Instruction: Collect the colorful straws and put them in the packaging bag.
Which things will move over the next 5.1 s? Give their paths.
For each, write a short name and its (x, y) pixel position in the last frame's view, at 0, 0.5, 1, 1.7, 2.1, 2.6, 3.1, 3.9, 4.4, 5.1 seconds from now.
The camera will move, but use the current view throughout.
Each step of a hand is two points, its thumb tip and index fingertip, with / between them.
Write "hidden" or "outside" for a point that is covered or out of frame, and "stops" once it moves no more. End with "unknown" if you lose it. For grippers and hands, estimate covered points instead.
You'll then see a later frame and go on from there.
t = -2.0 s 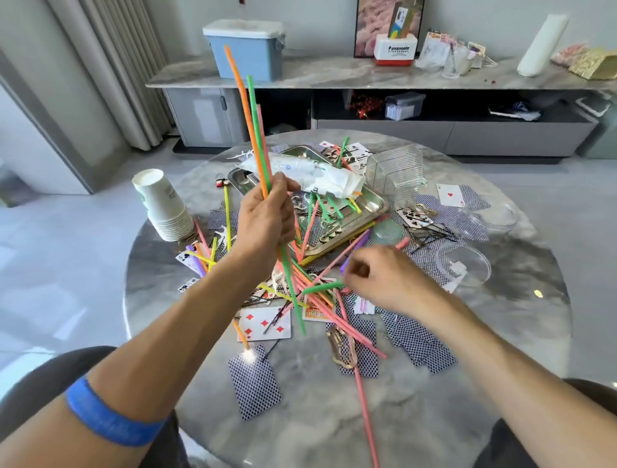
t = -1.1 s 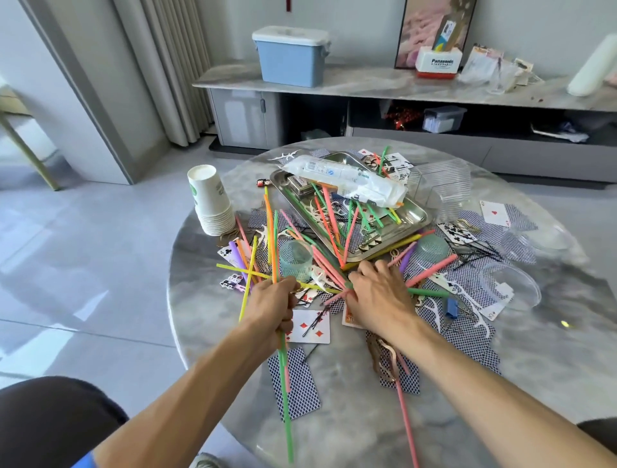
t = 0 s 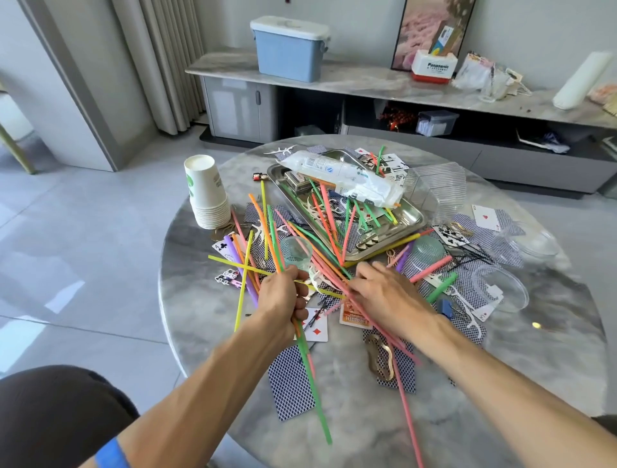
bunch of thin colorful straws: (287, 304) (272, 288) (278, 291) (278, 290) (283, 285) (318, 210) (322, 205) (369, 265) (367, 203) (284, 286)
thick purple straw: (241, 270) (241, 270) (241, 270) (241, 270) (241, 270) (241, 270) (241, 270) (241, 270) (241, 270) (228, 259)
left hand: (294, 272)/(306, 278) (271, 254)/(284, 258) (277, 255)/(289, 260) (281, 254)/(294, 261) (288, 254)/(300, 262) (342, 214)/(341, 235) (377, 241)/(340, 266) (373, 296)/(380, 269) (318, 280)/(320, 253) (241, 282)/(244, 296)
right hand: (352, 291)/(350, 293) (344, 285)/(353, 282) (359, 284)/(352, 283) (360, 289)/(351, 282) (358, 272)/(362, 270) (330, 259)/(327, 236) (392, 266)/(380, 234) (333, 274)/(340, 256) (335, 179)/(338, 199) (258, 266)/(266, 265)

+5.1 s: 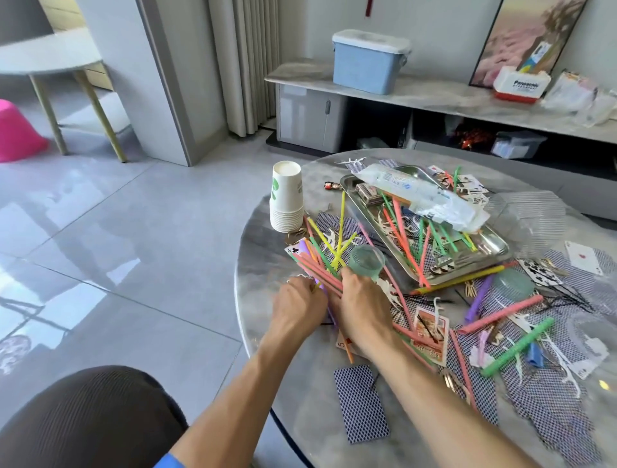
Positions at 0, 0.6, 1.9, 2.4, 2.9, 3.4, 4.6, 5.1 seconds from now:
bunch of thin colorful straws: (357, 302) (427, 304) (379, 294) (386, 266) (419, 242) (488, 240) (519, 333) (526, 339)
thick purple straw: (311, 267) (315, 270) (319, 294) stops
left hand: (314, 291)/(316, 305) (323, 286)/(321, 296) (350, 277)/(340, 297) (358, 269)/(359, 285) (401, 263)/(396, 278) (461, 301)/(464, 267) (508, 383)/(527, 339) (535, 375)/(538, 344)
right hand: (333, 278)/(339, 277) (400, 287)/(407, 292) (362, 294)/(372, 312) (374, 258)/(369, 262) (399, 237)/(386, 238) (456, 233)/(448, 248) (479, 331)/(500, 315) (488, 334)/(521, 303)

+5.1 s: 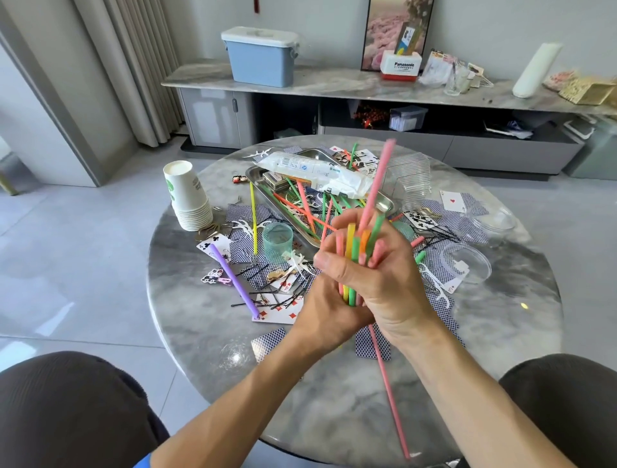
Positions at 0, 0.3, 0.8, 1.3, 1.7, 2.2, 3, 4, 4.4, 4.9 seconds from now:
bunch of thin colorful straws: (357, 262) (355, 259) (356, 268) (367, 276) (434, 228) (463, 184) (486, 189) (510, 137) (490, 101) (511, 96)
white plastic packaging bag: (316, 174) (316, 174) (316, 174) (316, 174) (316, 174) (316, 174) (323, 186) (363, 191) (358, 186) (358, 179)
left hand: (381, 291)/(375, 266) (374, 284)/(372, 252) (365, 305)/(374, 281) (364, 336)/(353, 332) (363, 299)/(350, 305) (341, 195)/(372, 201) (360, 214)/(375, 180) (377, 223)/(376, 148) (380, 207)/(370, 139) (375, 202)/(364, 127)
right hand: (318, 263)/(335, 234) (319, 266)/(330, 244) (314, 268)/(331, 277) (322, 277)/(341, 296) (378, 212)/(404, 240) (439, 152)/(454, 177) (473, 166)/(484, 182) (484, 99)/(492, 135) (405, 92)/(401, 132) (478, 49)/(463, 101)

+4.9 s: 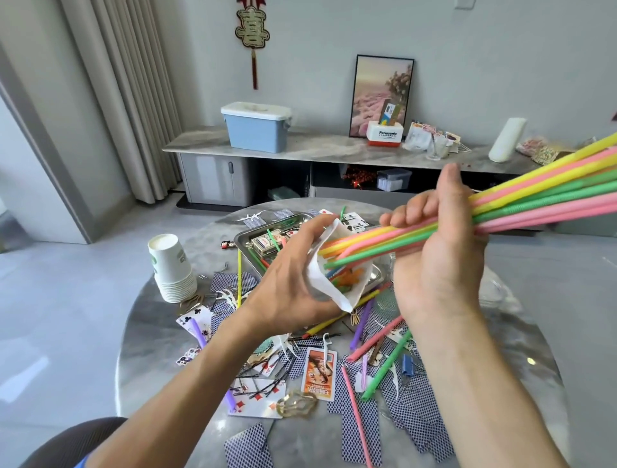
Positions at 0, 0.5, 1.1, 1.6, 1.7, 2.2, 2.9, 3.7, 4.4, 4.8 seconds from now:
bunch of thin colorful straws: (472, 214) (468, 227) (468, 192) (372, 243) (359, 251) hidden hidden hidden hidden hidden
white plastic packaging bag: (335, 270) (338, 275) (343, 270) (334, 260) (333, 259) (340, 278) (370, 421) (332, 439) stops
thick green straw: (387, 363) (387, 363) (387, 363) (387, 363) (387, 363) (387, 363) (387, 363) (405, 345) (401, 310) (409, 269)
thick yellow straw: (339, 314) (339, 314) (339, 314) (339, 314) (339, 314) (339, 314) (339, 314) (352, 302) (355, 307) (344, 296)
left hand: (352, 299)/(339, 222) (347, 300)/(339, 223) (352, 301)/(343, 224) (353, 288)/(334, 216) (352, 287)/(332, 215) (363, 316)/(351, 222) (371, 466)/(361, 370) (339, 339)/(348, 324) (334, 319)/(335, 324) (322, 298)/(336, 301)
right hand: (437, 169)/(427, 214) (469, 177)/(464, 211) (413, 164)/(415, 206) (316, 271)/(328, 197) (326, 260)/(341, 182) (348, 251)/(336, 249) (434, 336)/(424, 345) (416, 345)/(402, 336) (428, 318)/(426, 316) (394, 291)/(384, 280)

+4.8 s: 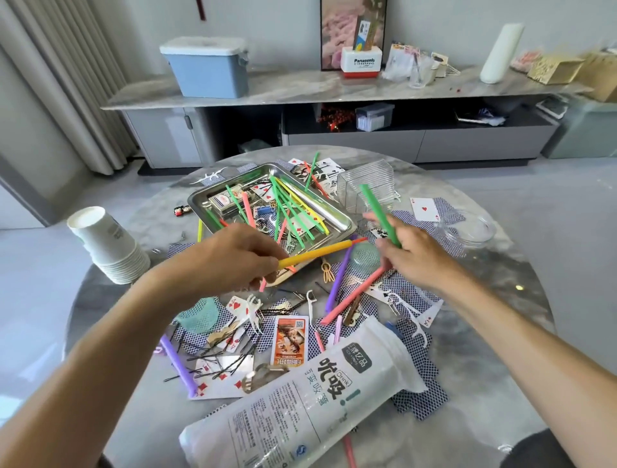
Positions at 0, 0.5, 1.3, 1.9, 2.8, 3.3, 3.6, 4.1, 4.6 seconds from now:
thick green straw: (382, 216) (380, 246) (310, 290) (301, 300) (202, 322) (212, 312) (207, 319) (207, 317) (202, 362)
thick yellow straw: (308, 256) (218, 261) (185, 287) (173, 299) (204, 265) (235, 275) (241, 279) (232, 273) (268, 321)
thick purple straw: (175, 359) (175, 359) (175, 359) (162, 351) (205, 283) (240, 289) (243, 290) (244, 277) (263, 289)
thick purple straw: (339, 276) (339, 276) (339, 276) (339, 276) (318, 243) (289, 268) (271, 271) (262, 256) hidden
thick pink straw: (356, 293) (356, 293) (344, 302) (339, 289) (316, 280) (281, 300) (270, 306) (266, 305) (236, 279)
thin red straw: (357, 241) (310, 249) (367, 274) (405, 291) stops
left hand: (275, 263)/(292, 265) (162, 267)/(177, 285) (163, 313)/(150, 325) (176, 354)/(159, 363) (228, 284)/(233, 284) (286, 334)/(276, 323) (281, 325)/(277, 327) (278, 292)/(278, 306) (300, 310)/(301, 307)
right hand: (366, 244)/(355, 232) (406, 261)/(406, 266) (360, 294)/(354, 295) (355, 286)/(351, 283) (309, 275)/(299, 272) (275, 295)/(257, 282) (270, 299)/(257, 292) (297, 264)/(290, 231) (249, 297)/(257, 257)

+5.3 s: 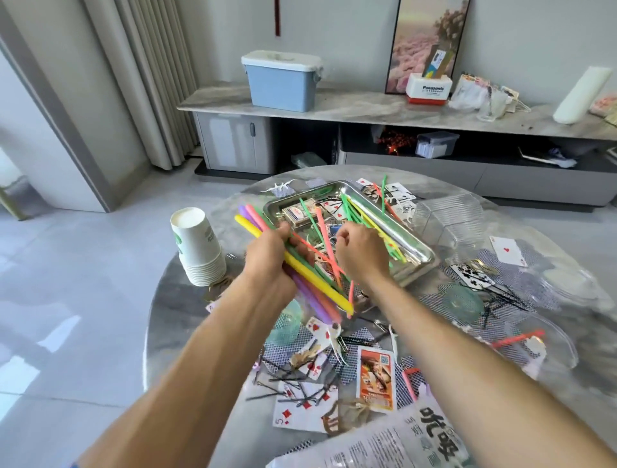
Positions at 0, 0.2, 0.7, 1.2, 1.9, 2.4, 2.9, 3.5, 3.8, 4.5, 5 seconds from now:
thick green straw: (308, 263) (295, 242) (323, 250) hidden hidden hidden hidden hidden hidden hidden hidden
thick yellow straw: (294, 264) (288, 240) (317, 249) (339, 282) (374, 310) (420, 304) (407, 317) (376, 301) (422, 321) (418, 319) (484, 302)
thick purple straw: (287, 265) (276, 244) (307, 249) (341, 276) (372, 285) (418, 294) (401, 312) (375, 263) (459, 295) (411, 322) (480, 295)
thick purple straw: hidden hidden hidden hidden hidden (426, 270) (441, 277) (370, 328) (426, 287) (441, 304) hidden
thick pink straw: (294, 263) (287, 244) (316, 251) hidden hidden hidden hidden hidden hidden hidden hidden
thick pink straw: (328, 244) (320, 234) (428, 153) (604, 148) (401, 278) (445, 286) (449, 288) (384, 263) (403, 271) (445, 287) (505, 274)
thin orange straw: hidden hidden (373, 237) (422, 248) (405, 264) (386, 282) stops
left hand: (290, 227)/(292, 228) (285, 203)/(280, 207) (336, 213)/(331, 214) (340, 302)/(334, 299) (428, 276)/(405, 295) (446, 316)/(458, 331) (440, 327)/(418, 327) (418, 267)/(405, 285) (452, 325)/(462, 309) (428, 347)/(433, 332) (463, 354)/(441, 331)
right hand: (344, 239)/(340, 249) (325, 252)/(331, 253) (403, 184)/(401, 185) (551, 167)/(555, 165) (394, 309)/(388, 314) (412, 308)/(402, 282) (505, 228)/(497, 228) (413, 313)/(408, 295) (398, 293)/(402, 269) (393, 298)/(407, 290) (463, 248)/(478, 274)

